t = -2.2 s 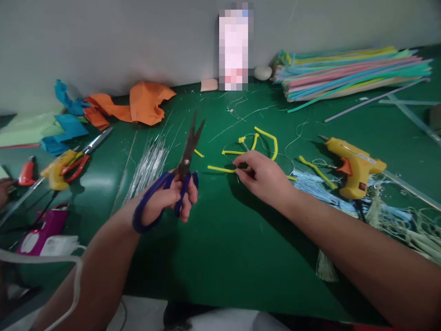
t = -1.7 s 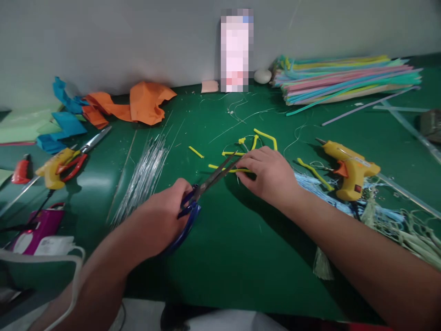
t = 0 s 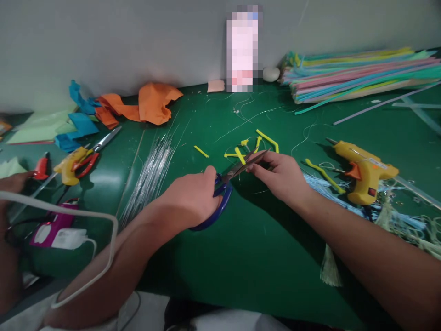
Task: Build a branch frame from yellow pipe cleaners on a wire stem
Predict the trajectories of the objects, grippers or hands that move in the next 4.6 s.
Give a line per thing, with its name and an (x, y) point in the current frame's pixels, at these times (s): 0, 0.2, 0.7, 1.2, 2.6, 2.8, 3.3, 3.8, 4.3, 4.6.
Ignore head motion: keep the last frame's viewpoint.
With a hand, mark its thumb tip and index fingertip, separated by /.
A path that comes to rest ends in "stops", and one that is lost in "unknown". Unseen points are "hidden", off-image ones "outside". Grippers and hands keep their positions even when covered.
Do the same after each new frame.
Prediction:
blue-handled scissors: (224, 180) (222, 181) (222, 183) (222, 184) (221, 188) (221, 186) (222, 186) (212, 178) (223, 180) (223, 184)
yellow pipe cleaner frame on wire stem: (254, 150) (253, 149) (251, 164) (250, 157) (250, 158) (250, 158) (250, 156) (267, 148) stops
left hand: (217, 192)/(210, 188) (217, 194)/(211, 192) (216, 198)/(210, 191) (212, 201)/(209, 192) (212, 202)/(210, 198) (211, 201)/(209, 197) (212, 201)/(216, 190) (209, 202)/(219, 198) (217, 205)/(239, 208) (212, 209)/(230, 218)
right hand: (248, 165)/(247, 168) (249, 163)/(246, 166) (248, 169)/(244, 171) (249, 171)/(243, 173) (249, 172)/(246, 177) (249, 172)/(244, 175) (246, 175)/(242, 177) (263, 156)/(263, 159) (260, 156)/(259, 158) (257, 157)/(257, 160)

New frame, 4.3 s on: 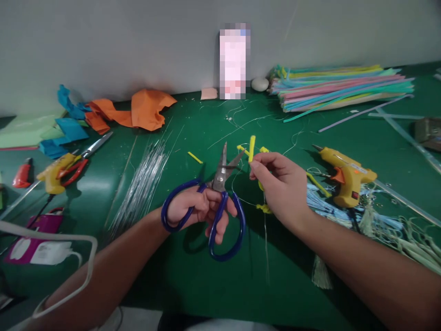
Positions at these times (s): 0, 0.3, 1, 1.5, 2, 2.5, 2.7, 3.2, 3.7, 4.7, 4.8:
blue-handled scissors: (217, 187) (216, 192) (220, 199) (221, 199) (222, 198) (222, 198) (223, 199) (222, 202) (187, 164) (201, 169) (201, 169)
yellow pipe cleaner frame on wire stem: (256, 156) (256, 156) (249, 163) (247, 166) (248, 170) (247, 169) (249, 168) (255, 162) (278, 154) (270, 170) (270, 170)
left hand: (211, 213)/(232, 215) (206, 217)/(224, 226) (206, 225)/(226, 243) (205, 218)/(222, 239) (209, 217)/(218, 236) (209, 216)/(221, 236) (208, 215)/(225, 239) (202, 236)/(248, 257) (188, 179)/(192, 171) (198, 180)/(191, 165) (197, 180)/(190, 164)
right hand: (252, 163)/(251, 165) (250, 164)/(249, 166) (241, 175)/(241, 179) (240, 176)/(240, 181) (242, 179)/(241, 180) (244, 180)/(243, 182) (245, 182)/(245, 186) (247, 172)/(248, 176) (251, 168)/(249, 166) (239, 214)/(237, 215) (241, 214)/(236, 217)

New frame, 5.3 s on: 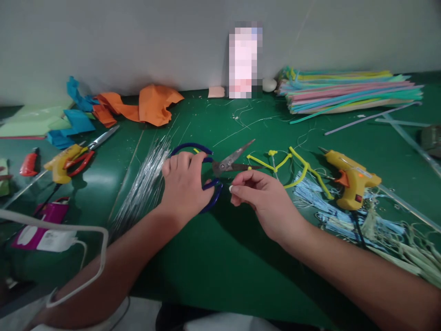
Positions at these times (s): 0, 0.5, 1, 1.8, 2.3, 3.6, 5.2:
blue-handled scissors: (215, 169) (216, 168) (230, 172) (238, 176) (237, 176) (201, 162) (202, 170)
yellow pipe cleaner frame on wire stem: (276, 169) (276, 169) (276, 169) (276, 169) (276, 169) (281, 159) (283, 159)
small metal ring: (231, 188) (237, 181) hidden hidden hidden hidden hidden
left hand: (208, 181)/(205, 158) (212, 181)/(206, 155) (214, 183)/(216, 157) (224, 188)/(229, 164) (221, 188)/(224, 163) (207, 170)/(202, 167) (200, 190)/(200, 181)
right hand: (228, 188)/(235, 186) (236, 180)/(241, 173) (239, 172)/(243, 176) (244, 172)/(250, 184) (243, 171)/(247, 185) (254, 183)/(253, 183) (252, 176)/(249, 174)

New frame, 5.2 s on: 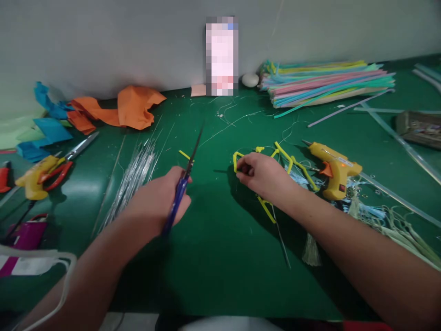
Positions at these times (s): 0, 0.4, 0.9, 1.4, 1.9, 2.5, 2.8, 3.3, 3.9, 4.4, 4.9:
blue-handled scissors: (187, 173) (193, 189) (207, 197) (210, 195) (213, 194) (214, 194) (214, 193) (213, 194) (209, 197) (212, 197) (197, 172)
short yellow pipe cleaner piece: (235, 163) (233, 165) (236, 162) (235, 163) (234, 163) (234, 165) (240, 170) (245, 172) (240, 167) stops
left hand: (186, 194)/(187, 184) (187, 203)/(181, 196) (199, 211)/(194, 204) (205, 209)/(200, 203) (206, 207)/(202, 202) (208, 203)/(203, 204) (206, 202)/(202, 204) (207, 203)/(201, 205) (205, 207)/(197, 208) (207, 206)/(200, 208) (195, 182)/(187, 180)
right hand: (240, 175)/(237, 172) (246, 174)/(240, 175) (244, 172)/(242, 174) (249, 175)/(249, 172) (250, 176)/(251, 174) (250, 176)/(250, 175) (250, 177)/(251, 175) (249, 176)/(252, 174) (249, 176)/(250, 174) (250, 176)/(251, 173) (247, 177)/(247, 171)

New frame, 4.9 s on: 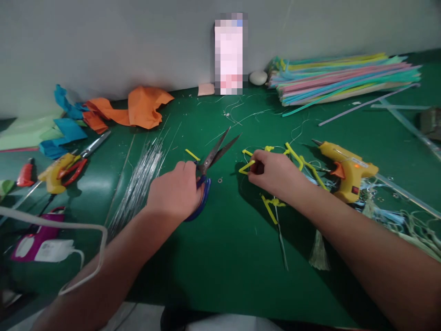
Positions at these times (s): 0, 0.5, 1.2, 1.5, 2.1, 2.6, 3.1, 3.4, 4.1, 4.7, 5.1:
blue-handled scissors: (203, 170) (201, 170) (213, 175) (219, 182) (223, 190) (223, 185) (228, 185) (228, 186) (228, 187) (224, 185) (229, 187)
yellow pipe cleaner frame on wire stem: (277, 152) (278, 151) (278, 151) (266, 173) (266, 173) (266, 174) stops
short yellow pipe cleaner piece: (247, 166) (244, 175) (247, 168) (255, 166) (259, 163) (256, 164) (250, 171) (249, 170) (248, 168) stops
left hand: (200, 181)/(192, 179) (208, 178)/(208, 183) (210, 195)/(231, 196) (214, 206)/(234, 211) (213, 212)/(233, 224) (216, 210)/(236, 216) (224, 209)/(240, 216) (227, 206)/(229, 214) (231, 190)/(228, 217) (230, 190)/(220, 212) (232, 195)/(235, 218)
right hand: (253, 176)/(252, 171) (244, 170)/(247, 173) (251, 171)/(252, 170) (250, 165)/(251, 165) (253, 158)/(258, 157) (248, 158)/(250, 159) (243, 169)/(246, 169) (243, 169)/(247, 172) (247, 171)/(250, 172) (244, 171)/(252, 172) (243, 170)/(251, 170)

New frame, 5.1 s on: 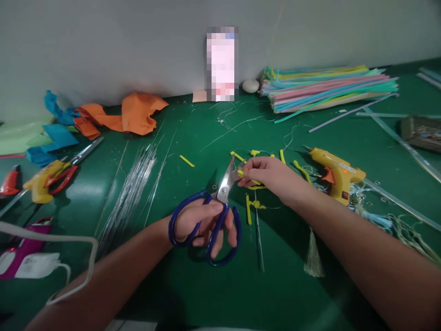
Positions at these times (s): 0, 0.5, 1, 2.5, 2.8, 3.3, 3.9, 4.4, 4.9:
blue-handled scissors: (222, 196) (186, 170) (188, 175) (175, 184) stops
yellow pipe cleaner frame on wire stem: (256, 181) (257, 173) (254, 172) (236, 152) (237, 149) (241, 141) (230, 144) (234, 137) (244, 137)
short yellow pipe cleaner piece: (242, 174) (231, 175) (232, 192) stops
left hand: (226, 203)/(229, 227) (191, 179)/(181, 185) (189, 185)/(178, 183) (228, 165)/(232, 167) (229, 166)/(235, 164) (222, 155)/(217, 153) (222, 157)/(220, 165) (222, 156)/(221, 164) (231, 162)/(228, 170)
right hand: (238, 176)/(245, 176) (237, 181)/(236, 182) (246, 167)/(246, 167) (246, 174)/(248, 180) (248, 168)/(247, 169) (255, 168)/(253, 163) (282, 152)/(277, 154) (249, 162)/(242, 169) (248, 163)/(252, 165)

